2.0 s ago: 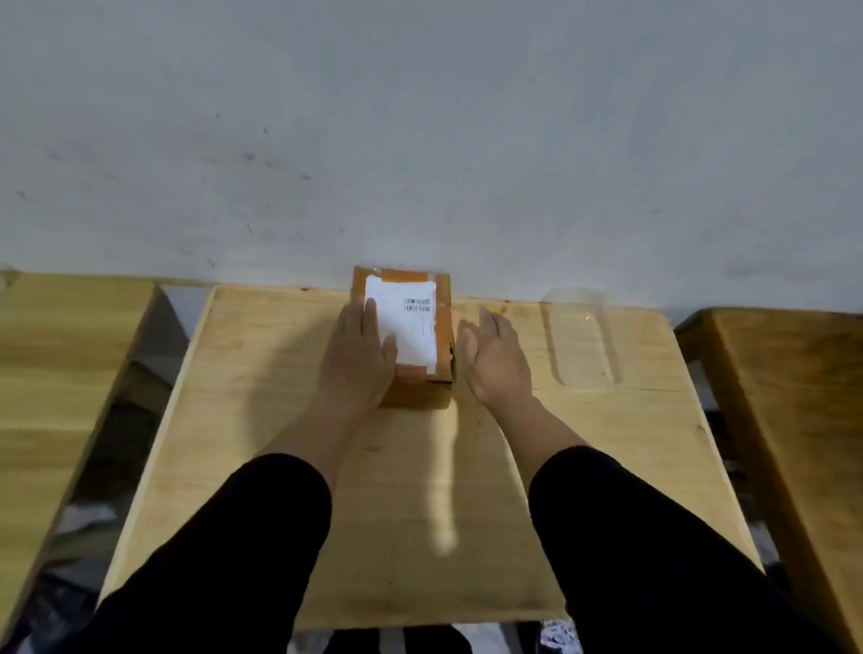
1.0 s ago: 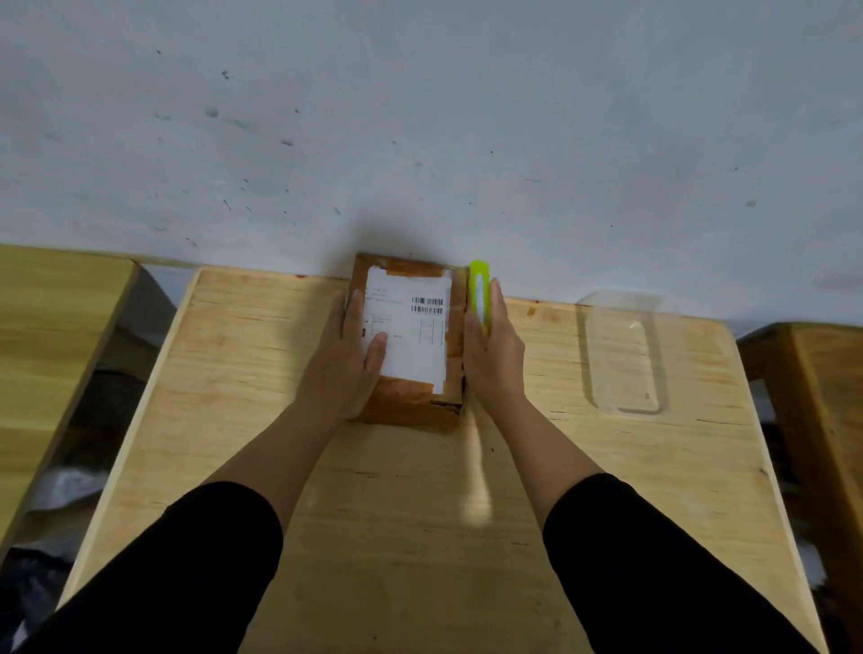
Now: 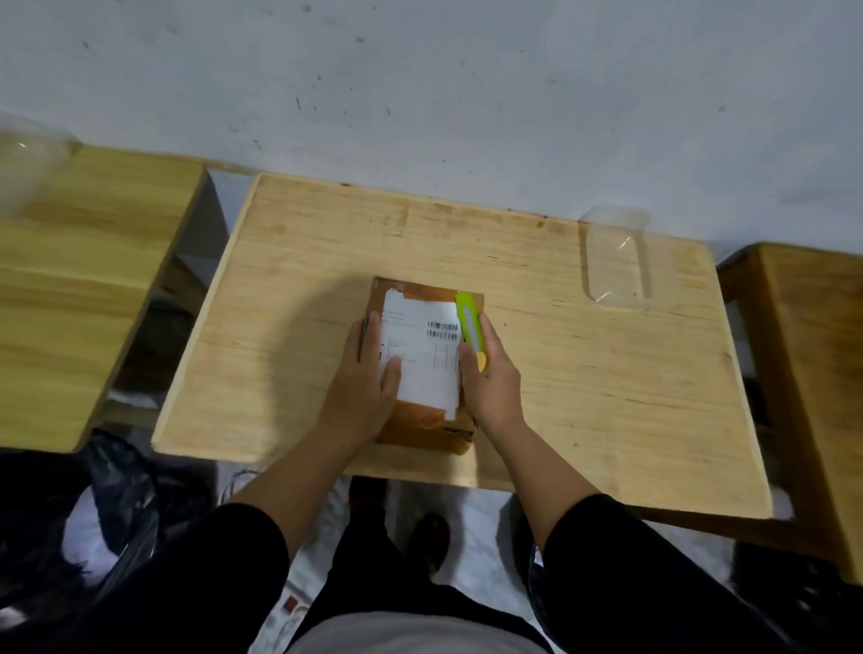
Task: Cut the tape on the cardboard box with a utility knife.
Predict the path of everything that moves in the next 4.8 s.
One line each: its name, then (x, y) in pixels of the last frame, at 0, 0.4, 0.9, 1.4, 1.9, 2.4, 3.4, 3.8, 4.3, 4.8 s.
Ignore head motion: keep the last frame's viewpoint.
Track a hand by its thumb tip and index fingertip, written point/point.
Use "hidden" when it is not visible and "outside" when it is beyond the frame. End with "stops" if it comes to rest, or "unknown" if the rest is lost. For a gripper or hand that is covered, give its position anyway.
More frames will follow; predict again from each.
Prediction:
yellow-green utility knife: (471, 330) (482, 350) (484, 351) (487, 336) (456, 277) (448, 271) (481, 275) (492, 279) (508, 287) (515, 375)
left hand: (397, 353)/(370, 309) (397, 349)/(370, 304) (397, 348)/(369, 306) (396, 346)/(370, 302) (400, 322)/(371, 282) (394, 319)/(363, 281) (397, 313)/(366, 276) (394, 315)/(368, 278) (396, 317)/(369, 282) (389, 334)/(368, 290)
right hand: (464, 338)/(484, 308) (476, 367)/(487, 324) (482, 361)/(485, 332) (485, 341)/(486, 314) (463, 278)/(443, 265) (460, 268)/(435, 263) (489, 271)/(461, 268) (500, 277)/(471, 273) (518, 289)/(493, 279) (518, 382)/(517, 359)

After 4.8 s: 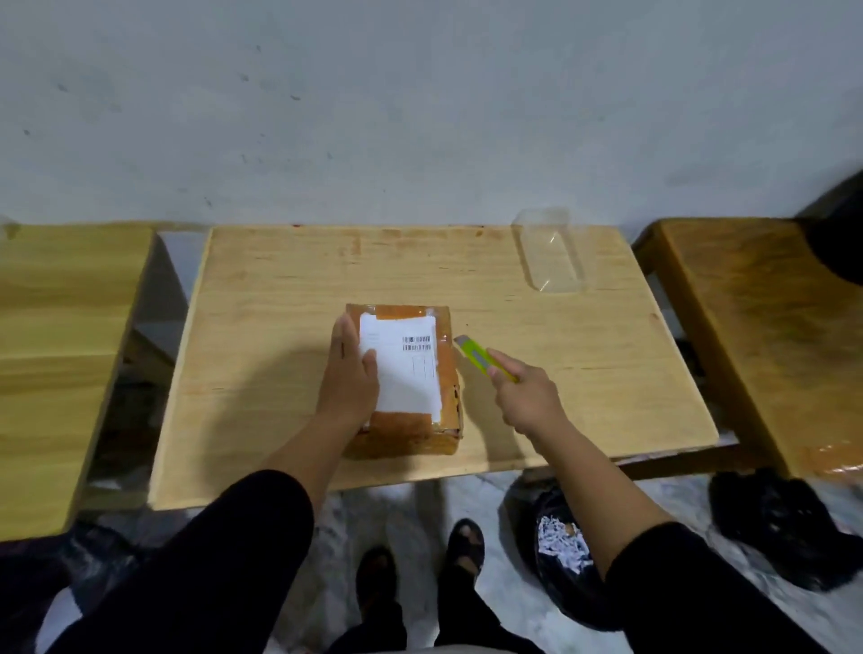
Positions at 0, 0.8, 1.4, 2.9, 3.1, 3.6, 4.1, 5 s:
yellow-green utility knife: (485, 360) (480, 370) (483, 408) (423, 422) (452, 421) (482, 385) (468, 394) (469, 411)
left hand: (368, 346)/(341, 310) (368, 360)/(341, 326) (366, 361)/(339, 329) stops
right hand: (490, 365)/(484, 347) (487, 372)/(481, 353) (488, 408)/(478, 387) (432, 419)/(401, 406) (463, 415)/(431, 401) (496, 393)/(480, 365) (468, 402)/(472, 373) (470, 415)/(475, 379)

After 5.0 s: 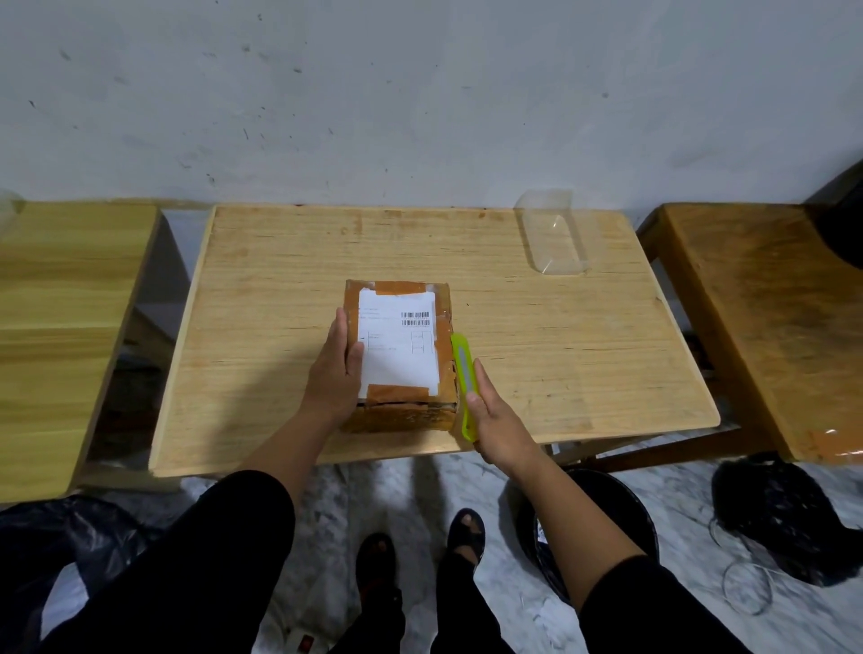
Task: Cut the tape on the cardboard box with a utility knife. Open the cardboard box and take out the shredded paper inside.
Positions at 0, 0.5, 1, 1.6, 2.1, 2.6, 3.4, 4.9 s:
brown cardboard box with white label: (398, 352) (400, 351) (406, 342) (405, 348) (402, 347) (403, 319) (395, 320) (390, 277)
yellow-green utility knife: (467, 383) (489, 323) (496, 255) (488, 256) stops
left hand: (360, 338)/(340, 303) (359, 337)/(338, 303) (364, 332)/(343, 297) (361, 338)/(339, 309) (393, 365)/(343, 334) (358, 323)/(320, 311) (389, 361)/(342, 316) (410, 340)/(374, 274)
right hand: (467, 387)/(473, 353) (487, 347)/(501, 317) (491, 266)/(505, 253) (492, 265)/(498, 266) (433, 290)/(424, 273) (457, 318)/(464, 294) (448, 276)/(464, 252) (407, 353)/(391, 276)

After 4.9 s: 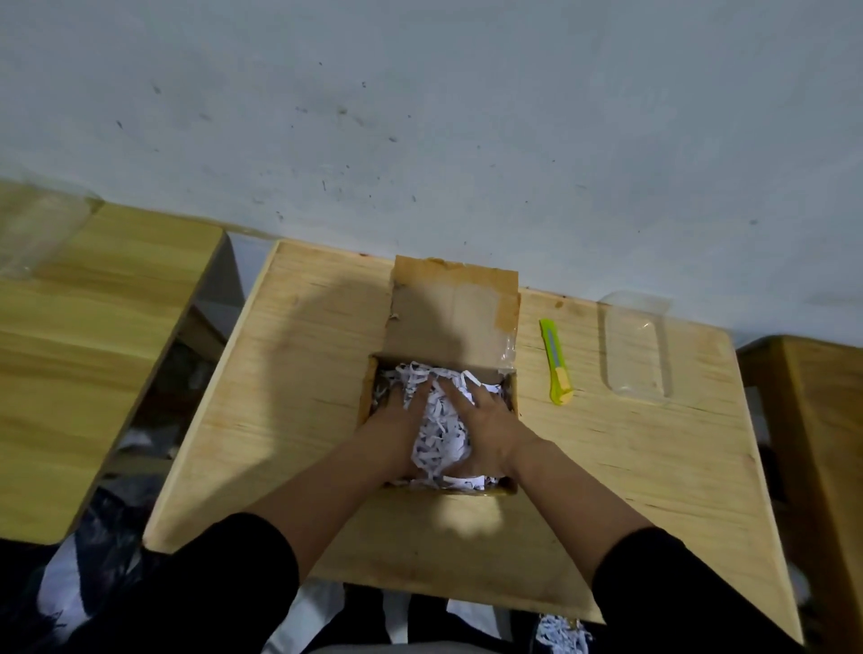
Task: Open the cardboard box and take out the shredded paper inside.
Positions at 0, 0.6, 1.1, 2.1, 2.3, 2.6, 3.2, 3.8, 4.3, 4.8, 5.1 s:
bunch of white shredded paper: (438, 421) (437, 421) (440, 421) (457, 386) (452, 391) (447, 410) (472, 406) (650, 457) (692, 514) (689, 513) (663, 501)
left hand: (447, 460)/(425, 367) (431, 467)/(427, 378) (433, 460)/(432, 373) (436, 438)/(445, 350) (439, 446)/(447, 353) (433, 457)/(439, 370) (448, 454)/(472, 370) (616, 482)/(663, 419) (693, 554)/(698, 476) (667, 523)/(650, 457) (654, 530)/(659, 465)
right hand: (440, 473)/(442, 373) (443, 464)/(442, 372) (444, 469)/(444, 373) (454, 453)/(457, 334) (456, 453)/(457, 335) (451, 469)/(454, 355) (463, 467)/(489, 346) (641, 523)/(683, 400) (689, 563)/(700, 459) (715, 537)/(719, 455) (674, 533)/(670, 478)

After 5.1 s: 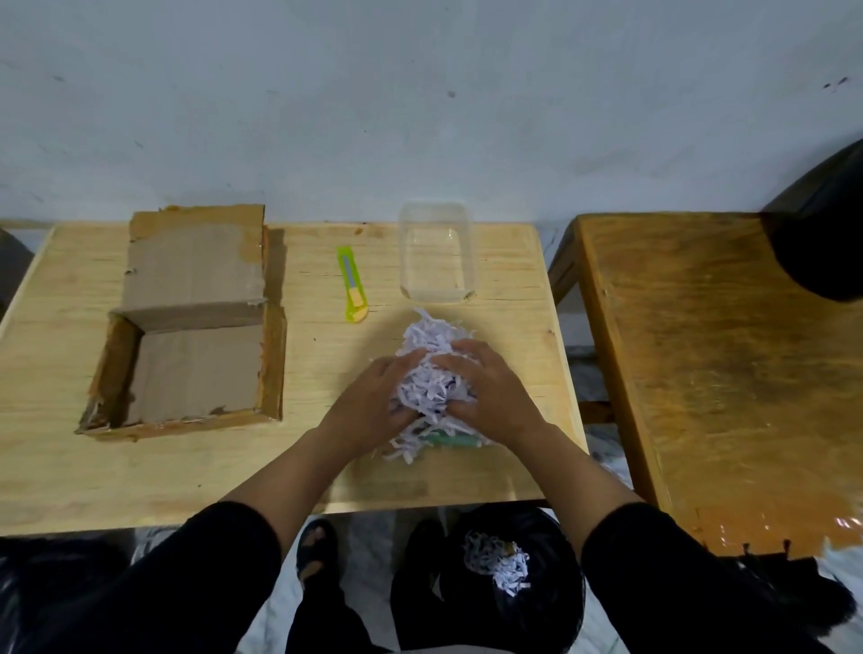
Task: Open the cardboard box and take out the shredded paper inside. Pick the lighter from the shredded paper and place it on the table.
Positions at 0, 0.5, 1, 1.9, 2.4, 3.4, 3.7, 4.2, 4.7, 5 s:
bunch of white shredded paper: (431, 382) (434, 363) (443, 358) (432, 347) (434, 344) (432, 354) stops
mint-green lighter in packaging: hidden hidden (410, 398) (410, 398) (410, 398) (398, 393) (400, 392) (430, 344) (513, 281) (507, 265)
left hand: (422, 409)/(422, 348) (400, 376)/(400, 343) (411, 360)/(410, 333) (397, 369)/(409, 356) (396, 399)/(402, 374) (367, 382)/(372, 386) (375, 381)/(376, 389) (373, 362)/(373, 369) (412, 373)/(398, 320) (419, 359)/(397, 319)
right hand: (443, 408)/(436, 359) (458, 363)/(459, 323) (471, 367)/(461, 340) (455, 367)/(439, 342) (444, 393)/(429, 383) (441, 405)/(425, 369) (432, 394)/(424, 365) (451, 360)/(461, 335) (520, 305)/(537, 301) (511, 279)/(528, 283)

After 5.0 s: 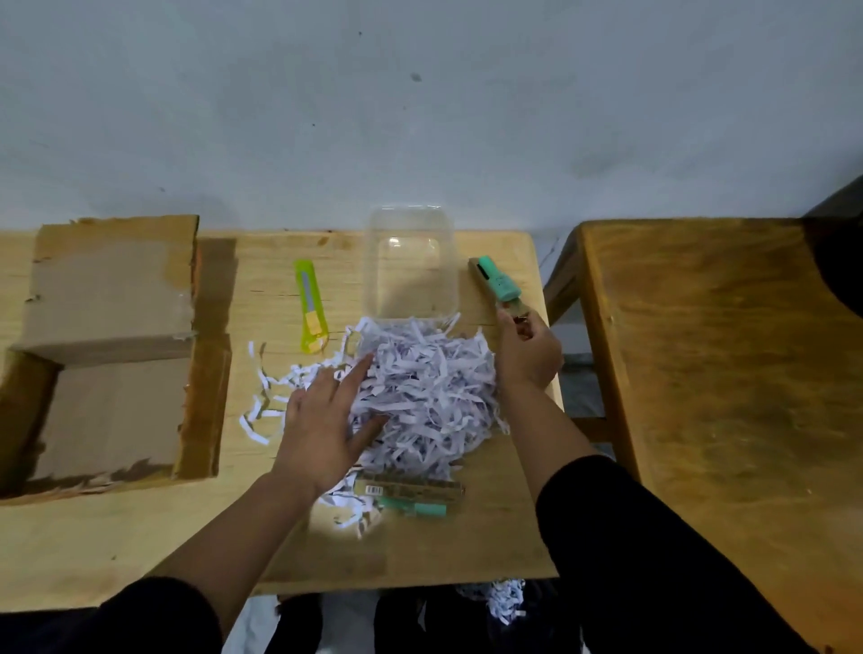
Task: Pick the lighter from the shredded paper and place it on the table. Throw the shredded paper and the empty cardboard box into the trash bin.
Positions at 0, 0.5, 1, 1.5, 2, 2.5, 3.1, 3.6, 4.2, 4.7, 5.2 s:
bunch of white shredded paper: (415, 395) (415, 395) (415, 395) (415, 395) (415, 395) (415, 395) (415, 395) (415, 395) (396, 411) (408, 443) outside
mint-green lighter in packaging: (410, 496) (410, 496) (407, 491) (420, 483) (427, 492) (517, 385) (535, 293) (512, 286) stops
left hand: (385, 410)/(364, 354) (368, 417)/(364, 364) (364, 505)/(369, 435) (363, 498)/(370, 429) (360, 503)/(369, 430) (363, 498)/(371, 437) (370, 485)/(370, 435) (364, 479)/(351, 424) (386, 468)/(386, 373) (386, 484)/(403, 396) outside
right hand: (503, 306)/(524, 308) (507, 347)/(516, 334) (413, 524)/(431, 485) (437, 503)/(446, 474) (433, 522)/(456, 481) (511, 412)/(553, 395) (537, 306)/(564, 304) (506, 333)/(534, 322) (394, 465)/(419, 366) (414, 476)/(443, 397) outside

